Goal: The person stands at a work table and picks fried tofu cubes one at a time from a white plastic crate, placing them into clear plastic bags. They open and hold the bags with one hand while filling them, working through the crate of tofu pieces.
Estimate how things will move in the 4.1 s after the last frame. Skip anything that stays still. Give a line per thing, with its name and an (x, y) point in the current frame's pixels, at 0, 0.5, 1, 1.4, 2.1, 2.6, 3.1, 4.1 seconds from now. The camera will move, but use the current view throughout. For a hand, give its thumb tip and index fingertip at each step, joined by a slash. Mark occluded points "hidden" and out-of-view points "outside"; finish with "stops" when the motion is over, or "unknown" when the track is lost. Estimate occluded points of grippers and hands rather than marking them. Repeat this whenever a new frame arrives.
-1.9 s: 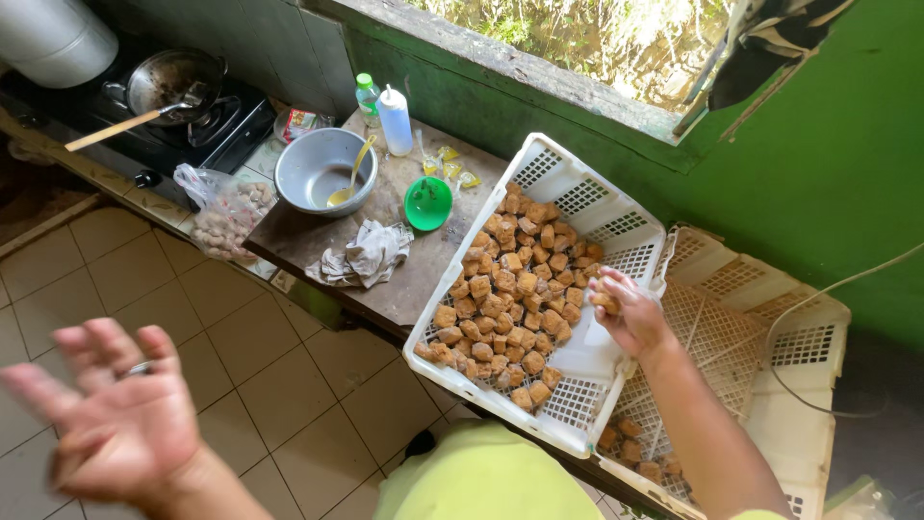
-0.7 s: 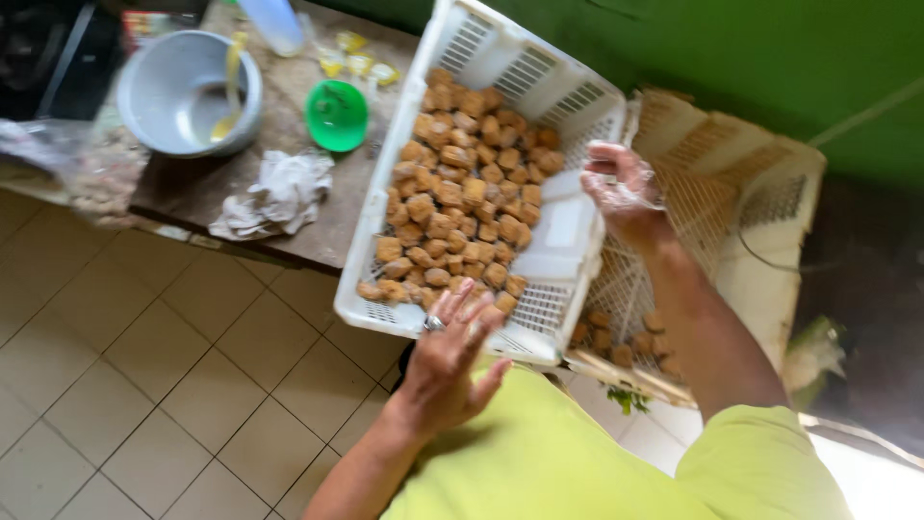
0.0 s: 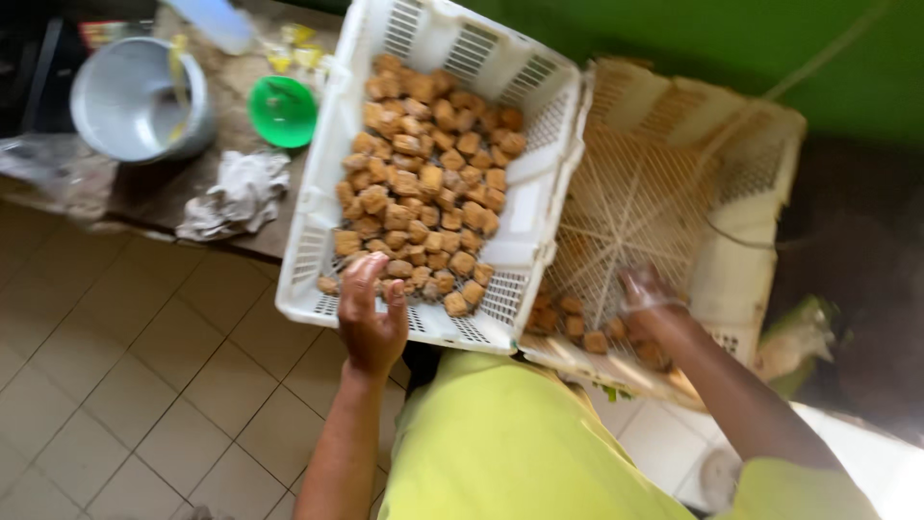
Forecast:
fried tofu cube: hidden hidden hidden hidden hidden hidden (593, 212) (583, 259)
left hand: (398, 279)/(384, 259) (338, 275)/(329, 250) (341, 279)/(335, 255) (337, 279)/(330, 257) (361, 277)/(351, 257) (357, 250)/(343, 229) (356, 251)/(344, 234) (360, 258)/(345, 238)
right hand: (628, 319)/(620, 270) (630, 302)/(626, 274) (488, 258)/(482, 244) (436, 280)/(426, 270) (600, 321)/(581, 289) (573, 305)/(560, 286) (602, 207)/(589, 199) (572, 270)/(571, 252)

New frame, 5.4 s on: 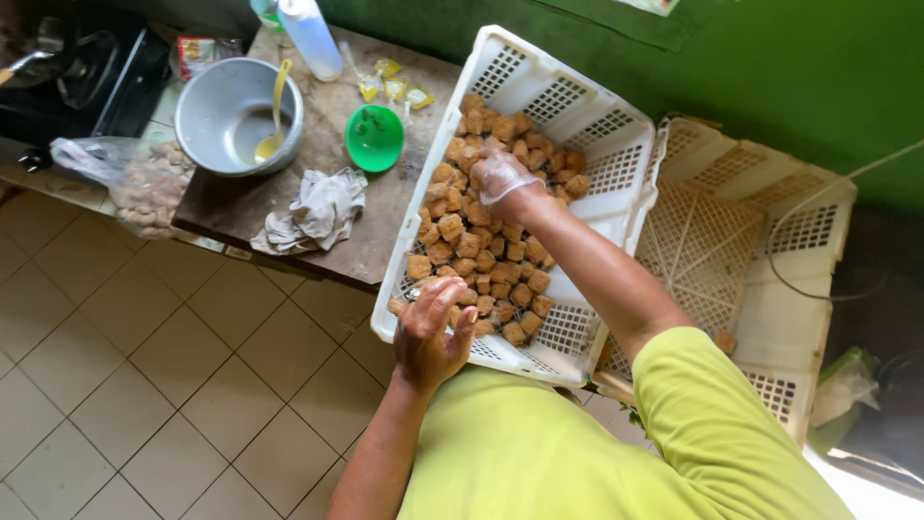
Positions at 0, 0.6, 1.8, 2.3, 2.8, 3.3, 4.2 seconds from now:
left hand: (474, 307)/(463, 286) (473, 306)/(462, 287) (462, 308)/(449, 284) (457, 309)/(443, 284) (458, 299)/(438, 268) (480, 272)/(462, 250) (491, 288)/(474, 292)
right hand: (481, 182)/(473, 172) (547, 254)/(539, 247) (482, 222)/(472, 212) (518, 199)/(520, 185) (607, 340)/(611, 318) (606, 334)/(621, 300) (554, 296)/(603, 244)

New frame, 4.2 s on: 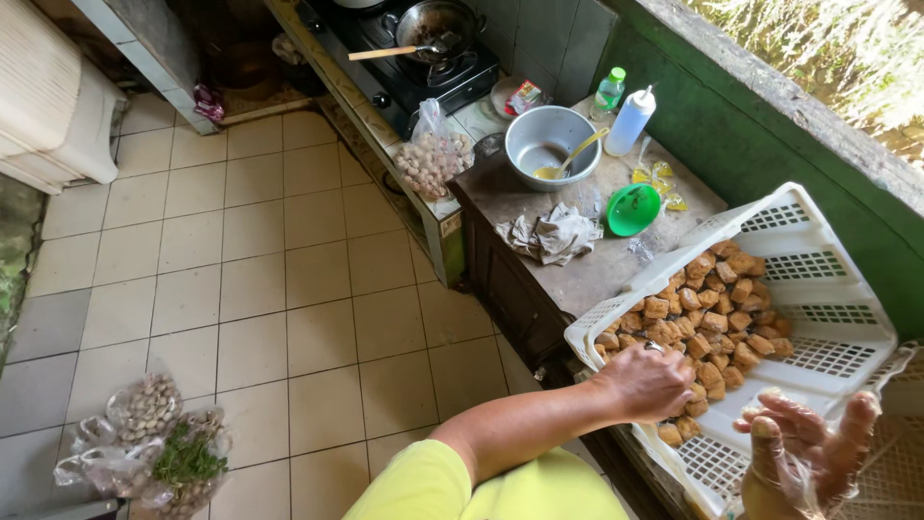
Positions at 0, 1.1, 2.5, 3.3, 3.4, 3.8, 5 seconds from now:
left hand: (683, 388)/(659, 382) (677, 376)/(666, 373) (699, 400)/(683, 357) stops
right hand: (766, 429)/(851, 414) (732, 355)/(746, 329) (739, 293)/(754, 271) (721, 302)/(726, 285) (711, 314)/(708, 291) (688, 332)/(689, 318) (758, 269)/(761, 259)

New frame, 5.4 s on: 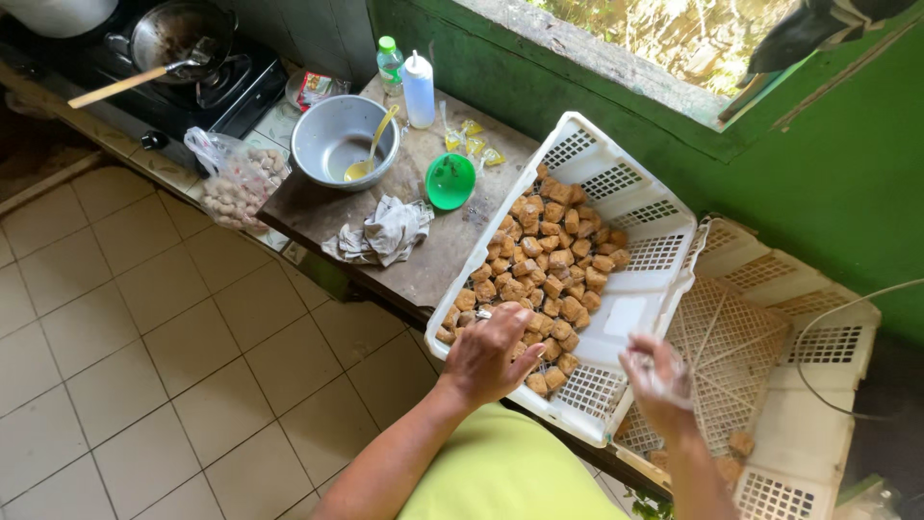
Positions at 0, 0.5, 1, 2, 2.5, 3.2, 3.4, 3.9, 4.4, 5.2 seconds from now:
handful of fried tofu cubes: hidden hidden hidden hidden hidden (695, 374) (685, 367) (567, 214) (563, 267) hidden
left hand: (541, 346)/(526, 312) (543, 359)/(532, 331) (527, 355)/(522, 317) (542, 446)/(529, 390) (471, 466)/(400, 404) (531, 366)/(523, 338) (524, 344)/(518, 325) (535, 342)/(519, 329) (538, 337)/(521, 330) (546, 350)/(526, 342)
right hand: (621, 353)/(630, 337) (624, 396)/(643, 384) (623, 398)/(642, 387) (660, 409)/(656, 370) (612, 363)/(615, 338) (701, 350)/(686, 340) (696, 347)/(678, 335) (555, 226)/(561, 193) (556, 238)/(556, 226) (686, 456)/(702, 420)

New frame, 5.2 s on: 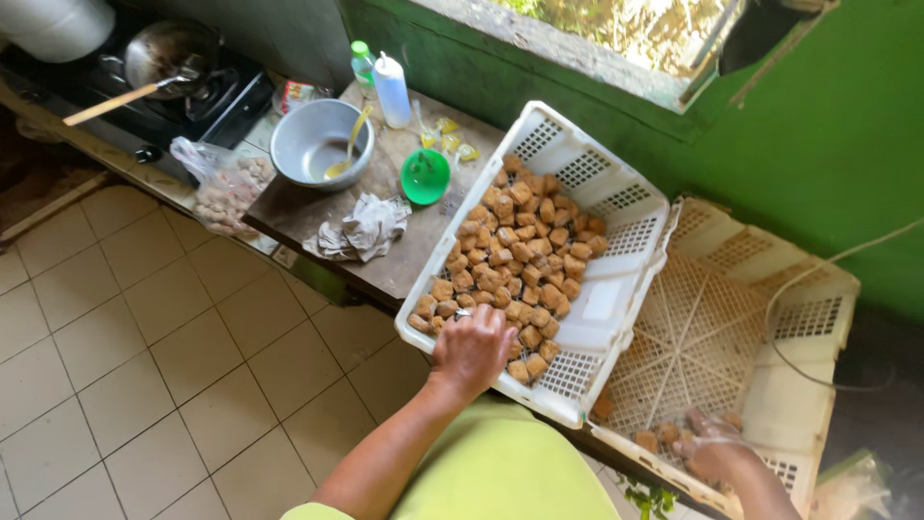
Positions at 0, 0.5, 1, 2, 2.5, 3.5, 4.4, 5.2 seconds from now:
handful of fried tofu cubes: hidden hidden hidden (677, 416) (641, 426) (615, 422) (570, 245) (539, 191)
left hand: (513, 333)/(494, 327) (487, 345)/(487, 329) (482, 328)/(475, 315) (493, 324)/(484, 305) (493, 326)/(484, 306) (492, 324)/(483, 306) (470, 320)/(467, 296) (494, 325)/(485, 306)
right hand: (668, 439)/(684, 403) (714, 429)/(723, 392) (709, 458)/(695, 436) (663, 411)/(663, 390) (645, 428)/(629, 393) (616, 430)/(609, 414) (559, 229)/(559, 230) (532, 181)/(539, 161)

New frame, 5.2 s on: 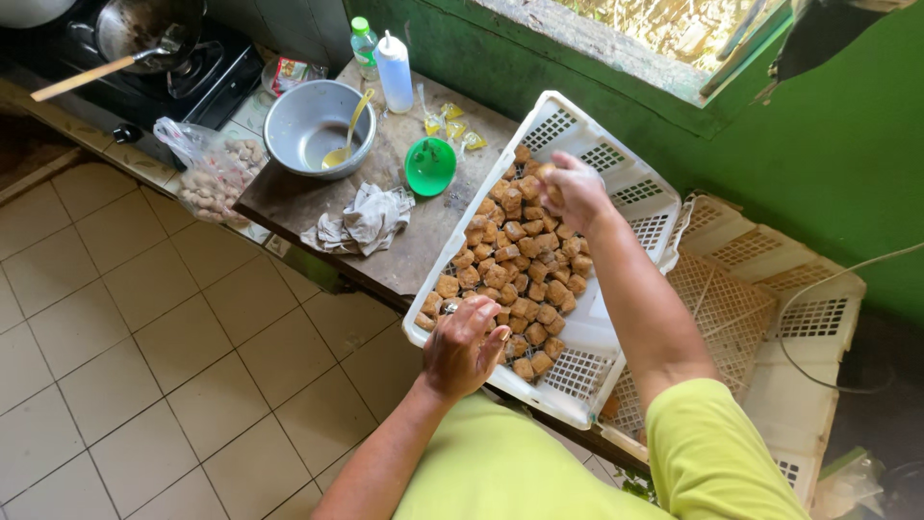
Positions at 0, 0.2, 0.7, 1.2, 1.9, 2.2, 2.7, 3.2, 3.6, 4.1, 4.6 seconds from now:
handful of fried tofu cubes: (549, 183) (548, 190) (485, 269) hidden hidden hidden hidden hidden hidden hidden hidden
left hand: (505, 327)/(495, 307) (482, 341)/(479, 310) (433, 342)/(429, 295) (448, 343)/(444, 300) (478, 351)/(465, 313) (478, 342)/(466, 305) (466, 337)/(459, 299) (501, 316)/(482, 284) (504, 321)/(490, 288) (505, 322)/(489, 289) (514, 320)/(493, 288)
right hand: (543, 173)/(549, 152) (539, 170)/(543, 158) (483, 280)/(471, 258) (577, 315)/(573, 303) (641, 458)/(634, 447) (623, 432)/(621, 395) (542, 330)/(545, 323) (460, 301)/(458, 287) (450, 286)/(447, 270) (448, 274)/(440, 265) (628, 366)/(629, 341)

